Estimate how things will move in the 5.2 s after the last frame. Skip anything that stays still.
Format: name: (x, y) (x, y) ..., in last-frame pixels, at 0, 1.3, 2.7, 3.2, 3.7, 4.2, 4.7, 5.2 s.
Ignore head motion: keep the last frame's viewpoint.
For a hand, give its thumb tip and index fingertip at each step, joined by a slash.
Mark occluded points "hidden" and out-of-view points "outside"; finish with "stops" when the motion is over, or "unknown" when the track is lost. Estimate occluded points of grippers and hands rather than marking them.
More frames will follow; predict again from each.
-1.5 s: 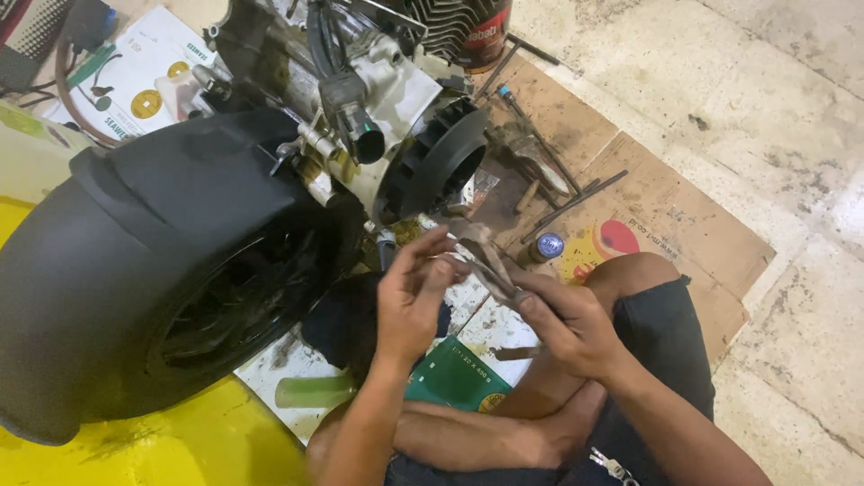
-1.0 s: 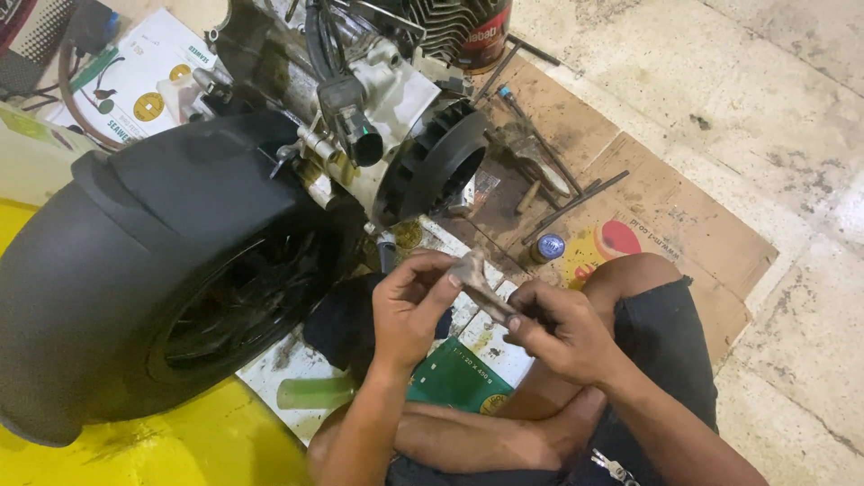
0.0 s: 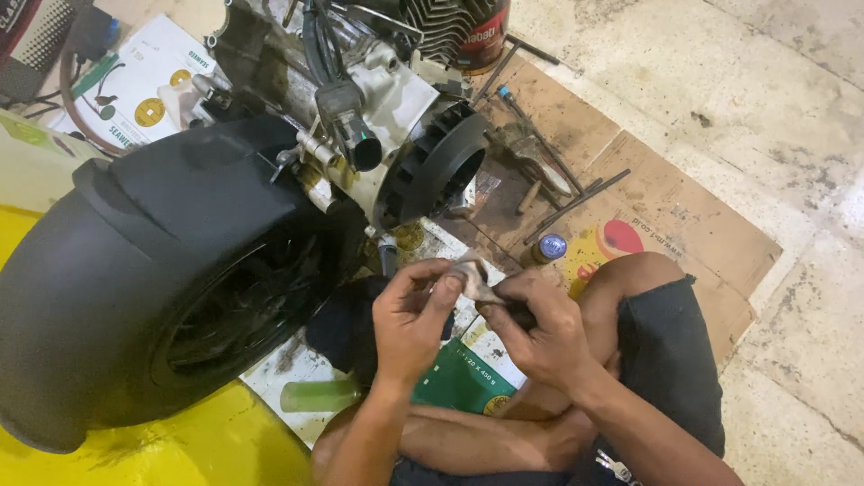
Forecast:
dirty grey-brown cloth strip: (475, 282) (456, 292) (456, 206) (450, 207) (528, 291) (447, 212) (523, 297) (525, 300)
left hand: (451, 280)/(446, 267) (447, 290)/(458, 288) (421, 227)/(405, 204) (415, 211)/(398, 189) (408, 209)/(402, 190) (405, 226)/(396, 224) (405, 226)/(397, 225) (406, 232)/(401, 231)
right hand: (486, 301)/(491, 297) (469, 317)/(432, 279) (459, 233)/(448, 227) (447, 239)/(435, 230) (448, 222)/(440, 218) (467, 244)/(469, 246) (450, 223)/(435, 205) (452, 227)/(451, 229)

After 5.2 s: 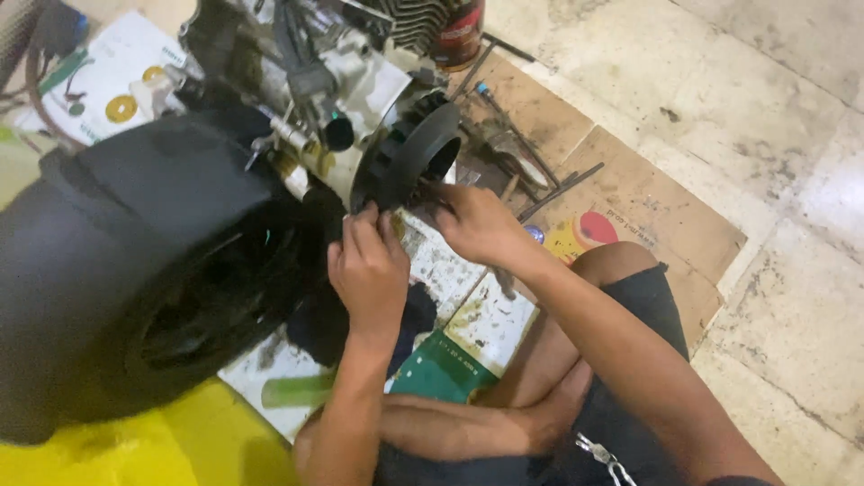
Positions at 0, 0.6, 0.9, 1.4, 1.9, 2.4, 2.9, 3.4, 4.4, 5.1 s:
dirty grey-brown cloth strip: (504, 279) (502, 278) (500, 271) (498, 268) (496, 264) (498, 276) (487, 269) (460, 273) (466, 227) (478, 280)
left hand: (383, 216)/(377, 215) (383, 217)/(374, 221) (384, 217)/(375, 221) (410, 165)/(391, 144) (378, 193)/(380, 157) (377, 205)/(368, 188) (375, 209)/(369, 191) (376, 207)/(371, 190) stops
right hand: (429, 210)/(429, 213) (425, 216)/(424, 218) (425, 209)/(425, 207) (417, 209)/(412, 203) (423, 201)/(437, 209) (437, 207)/(444, 204) (435, 207)/(427, 196) (419, 197)/(409, 188) (446, 198)/(434, 198) (429, 215)/(420, 214)

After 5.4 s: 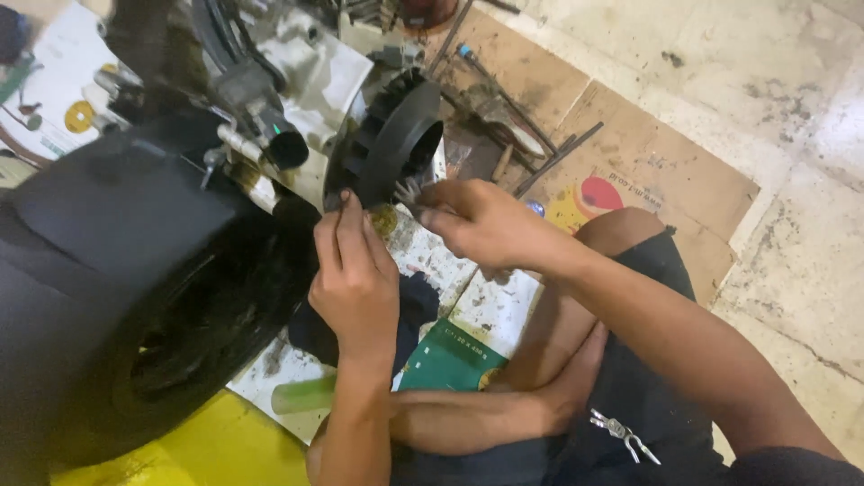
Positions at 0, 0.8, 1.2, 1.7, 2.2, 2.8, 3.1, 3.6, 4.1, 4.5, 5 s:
dirty grey-brown cloth strip: (412, 197) (492, 265) (490, 261) (495, 257) (497, 260) (420, 193) (490, 264) (511, 261) (474, 261) (463, 283) (494, 275)
left hand: (360, 215)/(357, 198) (372, 220)/(362, 225) (392, 229)/(363, 227) (405, 156)/(397, 112) (409, 155)/(398, 119) (379, 193)/(381, 162) (390, 189)/(386, 143) (382, 182)/(387, 145) (365, 213)/(370, 180) stops
right hand: (423, 209)/(417, 204) (426, 200)/(417, 200) (412, 205)/(405, 201) (398, 203)/(433, 217) (402, 214)/(436, 228) (444, 231)/(444, 220) (409, 201)/(403, 195) (423, 213)/(427, 215) (420, 213)/(424, 197) (406, 201)/(409, 193) (422, 215)/(416, 199)

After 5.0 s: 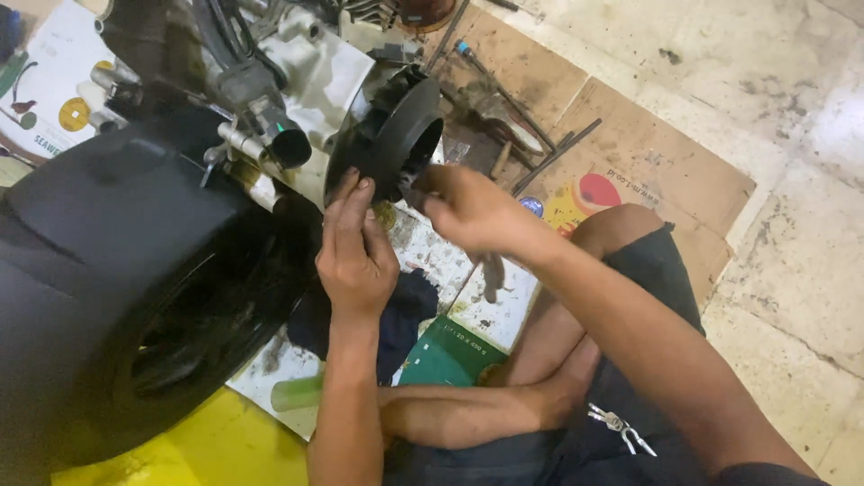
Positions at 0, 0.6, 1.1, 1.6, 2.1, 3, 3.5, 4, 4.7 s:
dirty grey-brown cloth strip: (491, 273) (482, 268) (466, 268) (480, 277) (485, 265) (481, 259) (478, 263) (468, 265) (424, 197)
left hand: (368, 210)/(370, 182) (382, 222)/(377, 210) (379, 230)/(374, 227) (379, 230)/(375, 231) (376, 231)/(373, 240) (373, 228)/(372, 244) (375, 217)/(375, 238) (450, 128)/(452, 90) (435, 116)/(450, 112)
right hand: (421, 212)/(415, 197) (415, 208)/(418, 193) (415, 203)/(416, 194) (413, 209)/(411, 199) (424, 197)/(417, 185) (418, 175)/(407, 175) (413, 197)/(411, 196) (404, 203)/(399, 198) (435, 212)/(432, 217)

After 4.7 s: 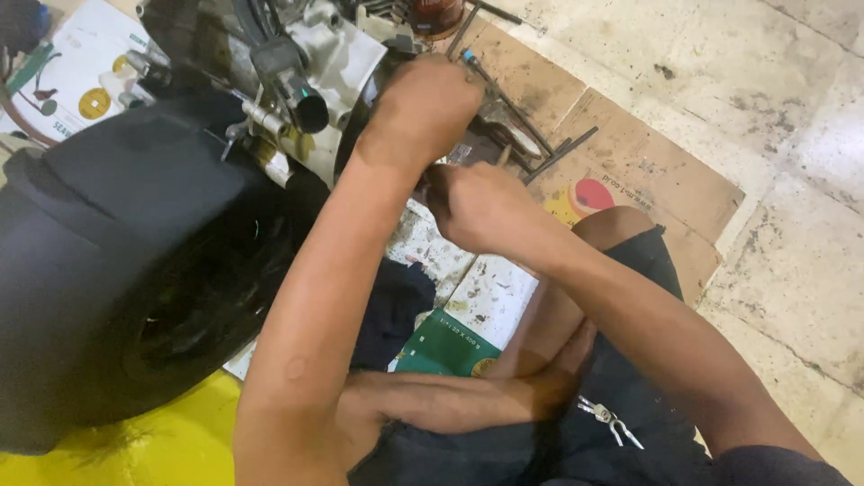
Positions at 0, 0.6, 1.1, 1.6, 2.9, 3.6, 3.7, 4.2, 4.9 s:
dirty grey-brown cloth strip: (425, 182) (433, 188) (434, 193) (435, 189) (450, 197) (479, 308) (475, 309) (457, 305) (487, 267)
left hand: (438, 110)/(453, 107) (443, 116)/(463, 96) (449, 109)/(451, 118) (436, 117)/(452, 125) (414, 175)/(441, 175) (478, 323)/(477, 301) (467, 325)/(467, 306) (423, 308)/(428, 299) (412, 316)/(396, 290)
right hand: (435, 196)/(432, 202) (440, 201)/(428, 191) (462, 218)/(464, 213) (453, 214)/(451, 204) (447, 239)/(451, 219) (492, 304)/(488, 299) (497, 298)/(495, 289) (495, 309)/(482, 298) (560, 213)/(544, 216)

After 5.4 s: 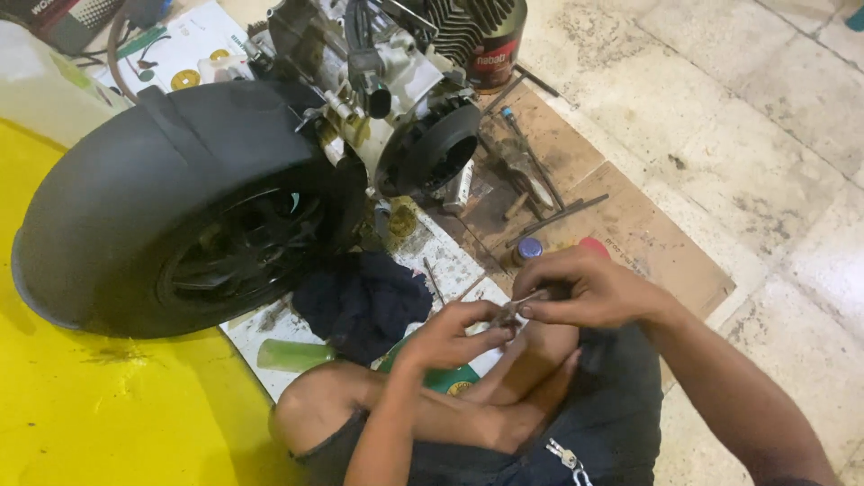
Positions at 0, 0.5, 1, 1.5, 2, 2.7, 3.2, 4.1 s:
dirty grey-brown cloth strip: (513, 309) (426, 138) (424, 131) (424, 120) (422, 132) (422, 138) (423, 138) (435, 153)
left hand: (507, 336)/(511, 322) (377, 190)/(364, 182) (375, 178)/(372, 183) (391, 183)/(390, 177) (404, 225)/(417, 225) (425, 205)/(442, 212) (410, 212)/(428, 225) (406, 219)/(419, 221)
right hand: (519, 309)/(511, 305) (488, 83)/(483, 76) (484, 83)/(478, 87) (493, 121)/(483, 108) (482, 145)/(480, 129) (487, 141)/(481, 138) (476, 165)/(468, 167) (457, 189)/(450, 192)

